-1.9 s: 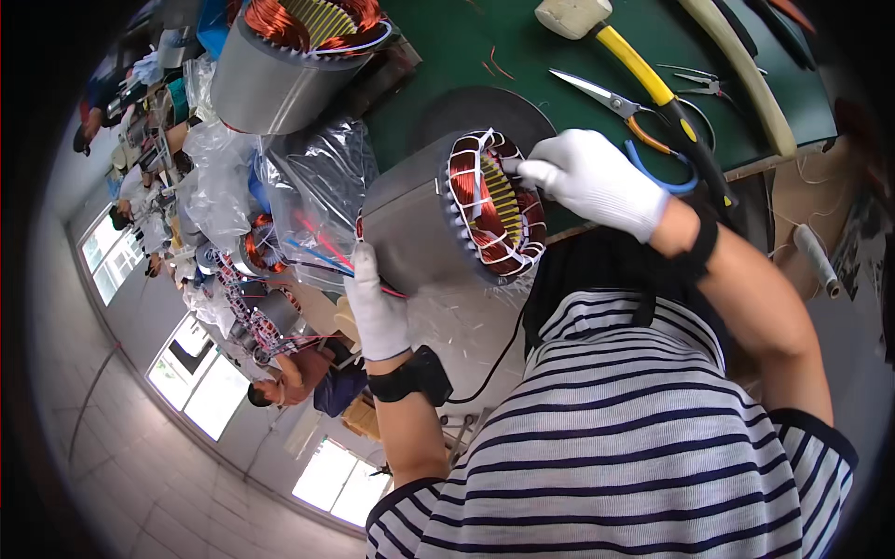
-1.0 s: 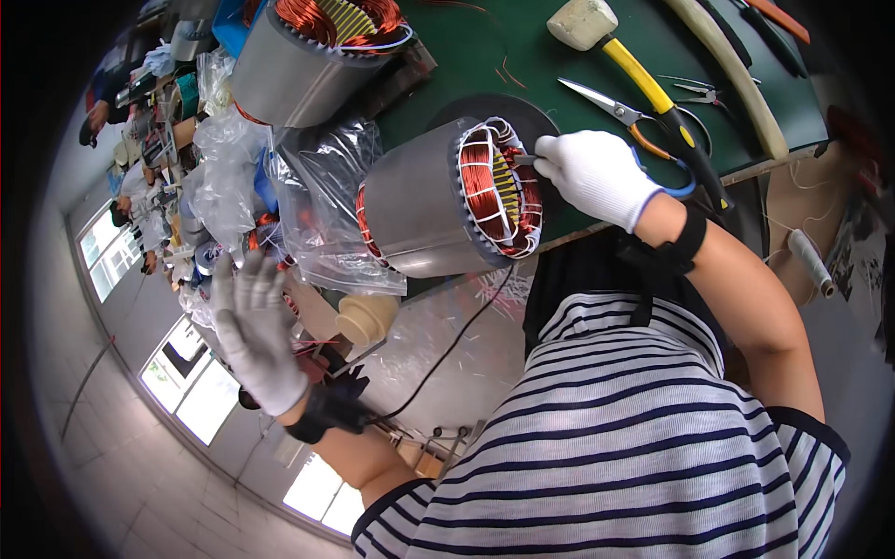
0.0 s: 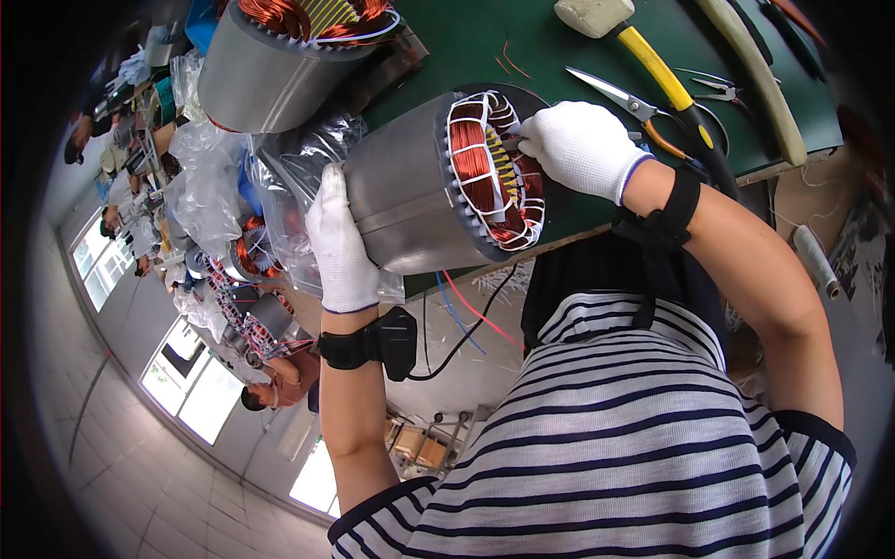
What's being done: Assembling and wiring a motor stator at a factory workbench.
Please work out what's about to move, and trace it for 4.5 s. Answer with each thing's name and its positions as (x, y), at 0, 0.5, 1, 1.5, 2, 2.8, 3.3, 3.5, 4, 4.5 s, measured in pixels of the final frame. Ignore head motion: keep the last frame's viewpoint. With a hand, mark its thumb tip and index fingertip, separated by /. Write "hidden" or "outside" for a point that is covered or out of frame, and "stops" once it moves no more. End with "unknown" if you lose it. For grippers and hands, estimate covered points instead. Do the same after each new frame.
laced copper-wound motor stator: (441, 182) (442, 188) (445, 193) (463, 234) (470, 240) (452, 219) (432, 175) (433, 176) (434, 180) (434, 184)
small flat metal tool: (512, 143) (519, 158) (519, 162) (537, 197) (536, 201) (495, 221) (535, 125) (509, 134) (506, 136) (503, 148)
left hand: (327, 166)/(367, 167) (331, 192)/(362, 177) (334, 199)/(359, 177) (355, 271)/(379, 238) (373, 255)/(395, 242) (351, 234)/(386, 210) (350, 212)/(357, 187) (336, 208)/(355, 184) (371, 210)/(358, 187) (368, 218)/(353, 196)
right hand: (530, 148)/(527, 142) (532, 160)/(543, 156) (533, 163)/(544, 162) (553, 201)/(563, 203) (552, 204)/(566, 206) (507, 222)/(509, 271) (541, 135)/(547, 136) (521, 135)/(539, 138) (514, 142)/(536, 143) (516, 147)/(534, 143)

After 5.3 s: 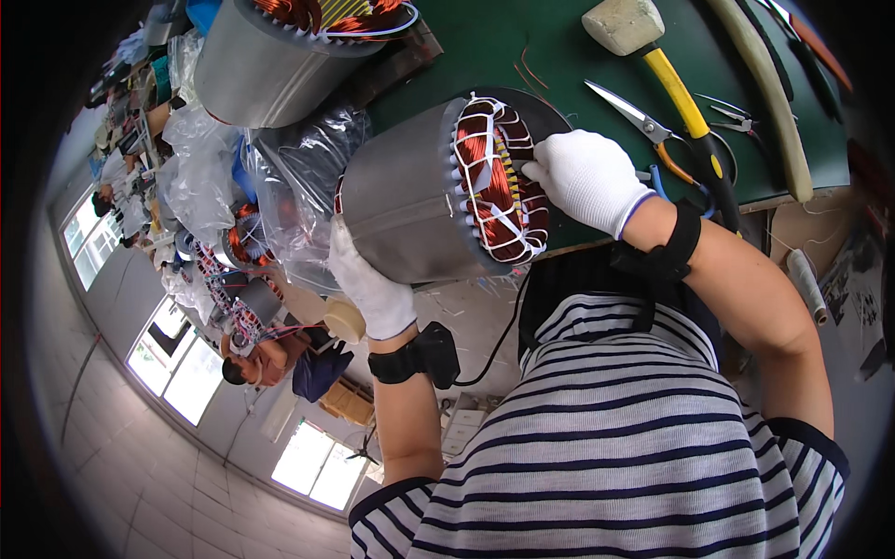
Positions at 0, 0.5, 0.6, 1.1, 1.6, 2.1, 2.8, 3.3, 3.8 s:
laced copper-wound motor stator: (442, 189) (442, 189) (440, 191) (453, 232) (454, 235) (468, 259) (469, 242) (489, 195) (444, 182)
small flat metal tool: (519, 165) (513, 152) (511, 154) (527, 196) (529, 198) (558, 234) (607, 149) (600, 152) (592, 155)
left hand: (381, 221)/(365, 201) (396, 224)/(365, 199) (384, 231)/(354, 210) (347, 265)/(372, 240) (390, 273)/(368, 262) (403, 288)/(388, 274) (389, 259)/(401, 238) (415, 209)/(453, 198) (442, 192)/(431, 204)
right hand: (528, 169)/(551, 175) (530, 159)/(542, 154) (529, 162)/(541, 157) (539, 199)/(550, 198) (540, 205)/(555, 204) (567, 239)/(584, 246) (646, 177)/(638, 130) (573, 159)/(556, 148) (556, 132)/(510, 132)

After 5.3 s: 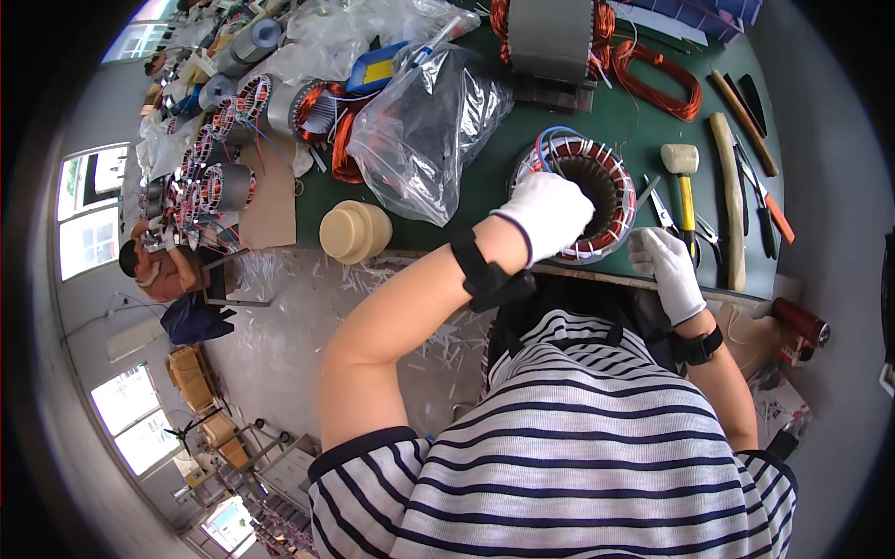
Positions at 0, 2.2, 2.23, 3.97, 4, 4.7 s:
laced copper-wound motor stator: (576, 200) (338, 335) (333, 340) (352, 412) (354, 413) (363, 446)
left hand: (570, 220)/(560, 219) (319, 355)/(331, 350) (317, 359)/(327, 353) (331, 384)/(345, 387) (334, 385)/(349, 388) (355, 425)/(365, 428)
right hand: (647, 229)/(630, 239) (333, 313)/(335, 325) (323, 320)/(326, 330) (383, 417)/(384, 413) (386, 420)/(386, 415) (399, 455)/(390, 451)

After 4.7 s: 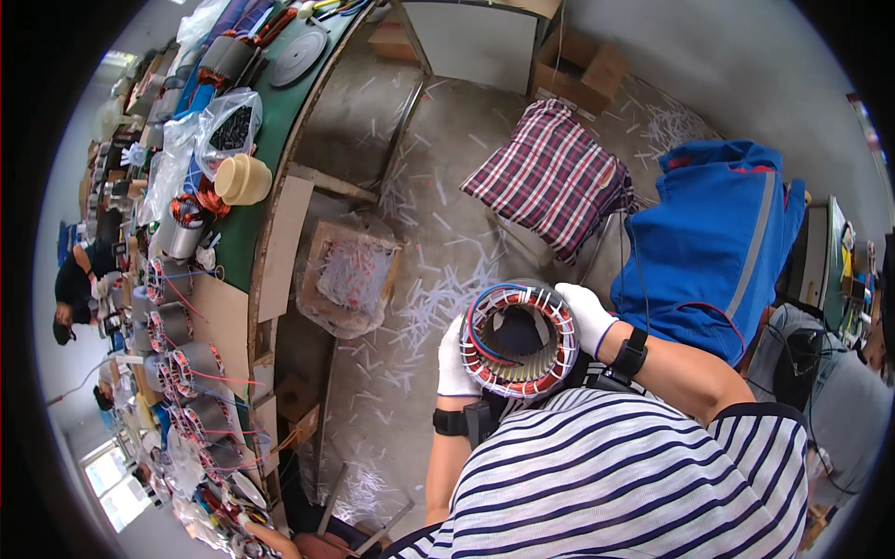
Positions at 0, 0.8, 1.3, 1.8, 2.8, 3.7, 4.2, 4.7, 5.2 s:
laced copper-wound motor stator: (519, 340) (480, 345) (434, 406) (429, 498) outside outside outside outside outside
left hand: (461, 317)/(476, 309) (417, 337)/(436, 324) (394, 446)/(403, 428) (440, 518)/(436, 512) outside outside outside outside outside
right hand: (553, 292)/(542, 302) (506, 288)/(499, 305) (412, 357)/(411, 373) (403, 496)/(416, 501) outside outside outside outside outside

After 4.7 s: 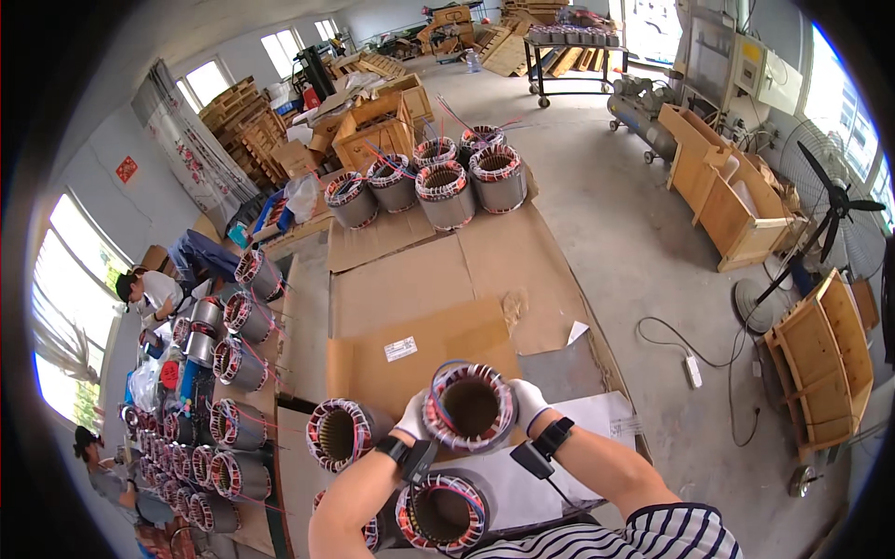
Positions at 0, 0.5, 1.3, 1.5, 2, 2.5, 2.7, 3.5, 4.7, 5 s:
laced copper-wound motor stator: (470, 407) (472, 411) (445, 389) (393, 458) hidden hidden hidden hidden hidden hidden
left hand: (433, 388)/(454, 388) (444, 398)/(430, 381) (394, 403)/(391, 384) (378, 479)/(368, 458) outside unknown
right hand: (504, 384)/(494, 386) (513, 400)/(501, 405) (482, 412)/(466, 408) (514, 407)/(508, 402) (372, 503)/(369, 500) (298, 544)/(297, 541) outside outside unknown

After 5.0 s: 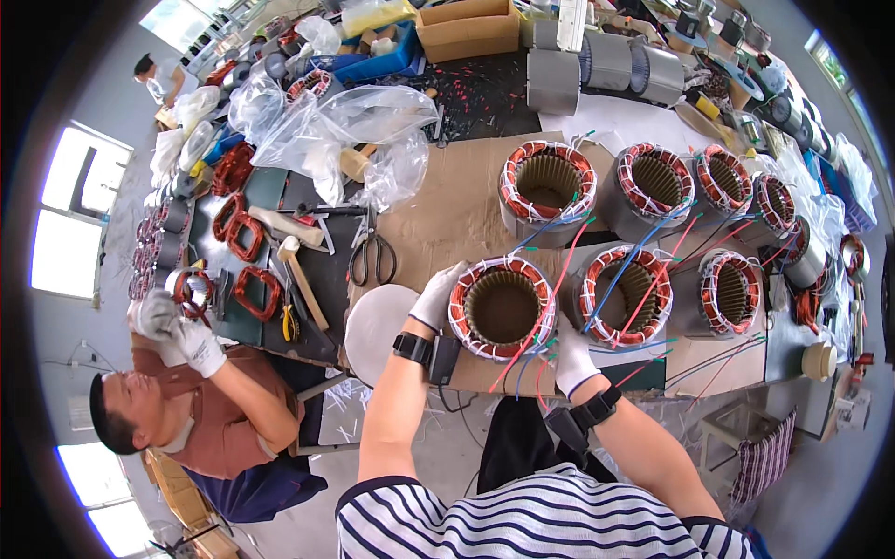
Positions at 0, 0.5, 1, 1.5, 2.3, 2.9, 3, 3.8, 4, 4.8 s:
laced copper-wound motor stator with long leads: (502, 307) (501, 329) (534, 436) (720, 497) (831, 438) (855, 355) (854, 348) (854, 331) stops
left hand: (462, 260)/(479, 270) (453, 298)/(469, 295) (471, 393)/(494, 385) (714, 454)/(716, 449) (825, 403)/(822, 406) (839, 328)/(837, 331) (837, 322)/(835, 324) (799, 404)/(799, 402) (745, 454)/(747, 453) (778, 421)/(777, 419)
right hand: (558, 312)/(550, 315) (555, 304)/(529, 311) (566, 383)/(551, 386) (722, 462)/(708, 460) (819, 439)/(819, 433) (848, 352)/(845, 345) (848, 345)/(844, 338) (848, 353)/(847, 359) (844, 353)/(843, 355) (853, 361)/(854, 361)

